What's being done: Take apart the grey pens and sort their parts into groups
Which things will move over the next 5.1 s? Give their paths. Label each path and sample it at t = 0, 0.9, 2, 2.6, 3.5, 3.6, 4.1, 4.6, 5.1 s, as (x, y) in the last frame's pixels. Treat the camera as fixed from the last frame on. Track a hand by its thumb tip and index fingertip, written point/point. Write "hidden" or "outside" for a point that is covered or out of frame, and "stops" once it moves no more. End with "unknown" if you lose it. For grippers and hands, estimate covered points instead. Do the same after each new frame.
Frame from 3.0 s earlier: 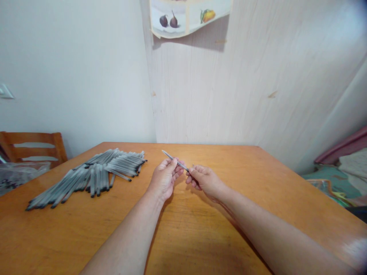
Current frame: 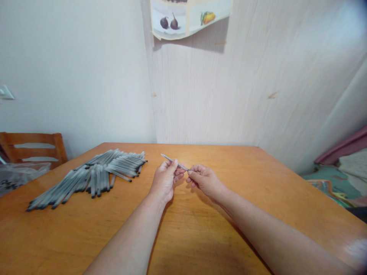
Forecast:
translucent grey pen barrel: (174, 162) (173, 164) (165, 165) (166, 166) (173, 165) (174, 165) (155, 160) (161, 160) (168, 167)
black pen end plug: (189, 170) (189, 172) (209, 161) (207, 169) hidden hidden hidden hidden hidden
black ink refill: hidden hidden hidden hidden (176, 167) (177, 168) (184, 172) (198, 170) (196, 171)
left hand: (179, 161)/(176, 165) (181, 163)/(179, 166) (172, 161)/(172, 165) (173, 162)/(172, 166) (182, 164)/(181, 168) (182, 164)/(181, 167) (160, 157)/(160, 161) (166, 163)/(167, 168) (170, 171)/(169, 173)
right hand: (187, 172)/(190, 174) (189, 174)/(190, 175) (211, 162)/(210, 165) (209, 171)/(208, 172) (190, 174)/(190, 177) (192, 174)/(192, 178) (198, 180)/(200, 183) (204, 178)/(206, 181) (203, 178)/(205, 182)

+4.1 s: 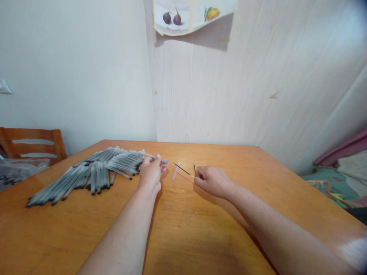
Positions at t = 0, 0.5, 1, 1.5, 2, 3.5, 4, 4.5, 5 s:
translucent grey pen barrel: (155, 158) (162, 159) (168, 165) (174, 169) stops
black ink refill: (184, 170) (198, 169) stops
clear pen cap: (202, 171) (202, 171) (202, 171) (202, 171) (202, 171) (201, 172) (207, 175) (206, 157) (202, 158)
left hand: (161, 155)/(160, 159) (166, 161)/(168, 166) (170, 169)/(169, 171) (175, 170)/(172, 176) (175, 169)/(172, 175) (174, 170)/(172, 175) stops
right hand: (198, 179)/(200, 182) (205, 177)/(207, 180) (203, 177)/(205, 181) (211, 166)/(212, 173) (214, 173)/(215, 174) (203, 172)/(205, 174) (209, 177)/(212, 180) (207, 160)/(209, 164) (204, 158)/(206, 162)

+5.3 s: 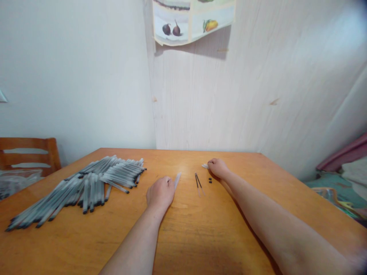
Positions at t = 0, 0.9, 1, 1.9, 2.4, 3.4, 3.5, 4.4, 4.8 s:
left hand: (170, 181)/(171, 187) (178, 186)/(175, 186) (178, 187)/(175, 186) (176, 182)/(175, 186) (167, 178)/(167, 178) (148, 168)/(142, 161) (150, 169)/(143, 162) (142, 190)/(146, 187) (148, 185)/(144, 178)
right hand: (211, 165)/(209, 170) (210, 181)/(210, 181) (210, 181)/(210, 182) (217, 173)/(213, 175) (217, 174)/(213, 176) (216, 175)/(214, 180) stops

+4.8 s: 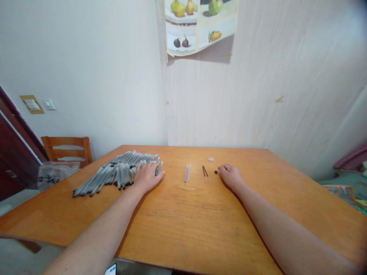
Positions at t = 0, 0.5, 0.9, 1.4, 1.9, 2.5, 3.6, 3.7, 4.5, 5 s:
grey pen with black end: hidden hidden hidden (161, 167) (186, 154) (198, 157) (194, 160) stops
clear pen cap: hidden hidden hidden (164, 160) (185, 142) (195, 142) (184, 144) stops
left hand: (163, 173)/(159, 168) (160, 172)/(157, 168) (159, 171)/(156, 170) (156, 169)/(156, 171) (188, 160)/(189, 162) (200, 164)/(199, 164) (194, 159)/(196, 158) (194, 159)/(197, 159) (196, 159)/(197, 160) (196, 159)/(196, 162)
right hand: (221, 167)/(219, 172) (220, 168)/(218, 173) (220, 168)/(219, 173) (220, 167)/(219, 173) (222, 165)/(220, 170) (208, 165)/(206, 173) (203, 169)/(199, 177) (203, 169)/(199, 176) (201, 170)/(199, 177) (200, 172)/(200, 178)

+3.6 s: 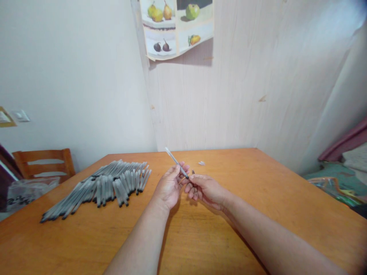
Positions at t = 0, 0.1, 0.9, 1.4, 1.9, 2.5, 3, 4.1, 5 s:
grey pen with black end: (180, 167) (180, 167) (180, 166) (178, 166) (176, 167) (199, 175) (199, 175) (190, 173) (185, 176)
clear pen cap: (168, 150) (168, 151) (169, 150) (168, 151) (165, 154) (207, 161) (206, 166) (190, 157) (172, 164)
left hand: (180, 166)/(183, 165) (180, 166)/(183, 165) (181, 166)/(184, 167) (181, 166)/(183, 168) (182, 167)/(180, 172) (200, 179)/(202, 182) (199, 176)/(202, 182) (192, 171)/(194, 171) (174, 162)/(177, 163)
right hand: (189, 177)/(186, 185) (189, 177)/(186, 184) (186, 178)/(186, 185) (187, 179)/(188, 186) (188, 181)/(188, 185) (208, 159)/(202, 162) (206, 163)/(202, 164) (195, 168)/(192, 174) (187, 173)/(186, 185)

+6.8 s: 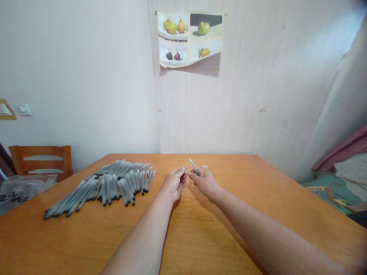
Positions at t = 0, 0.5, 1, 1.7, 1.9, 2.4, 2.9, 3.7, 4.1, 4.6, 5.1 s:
grey pen with black end: (196, 170) (215, 162) (212, 169) (209, 172) (200, 177) (190, 173) (190, 170) (187, 170) (188, 170) stops
clear pen cap: (186, 169) (207, 169) stops
left hand: (185, 168)/(187, 168) (175, 164)/(175, 167) (175, 167)/(176, 168) (190, 168)/(189, 172) (201, 174)/(204, 178) (185, 168)/(186, 168) (197, 172)/(196, 172) (195, 171)/(192, 175) stops
right hand: (189, 173)/(192, 179) (212, 165)/(214, 170) (209, 171)/(212, 174) (204, 170)/(203, 173) (199, 175)/(197, 181) (201, 180)/(197, 187) (202, 177)/(200, 185) (204, 175)/(198, 185) (200, 180)/(199, 185) (201, 180)/(197, 186) (203, 177)/(198, 185)

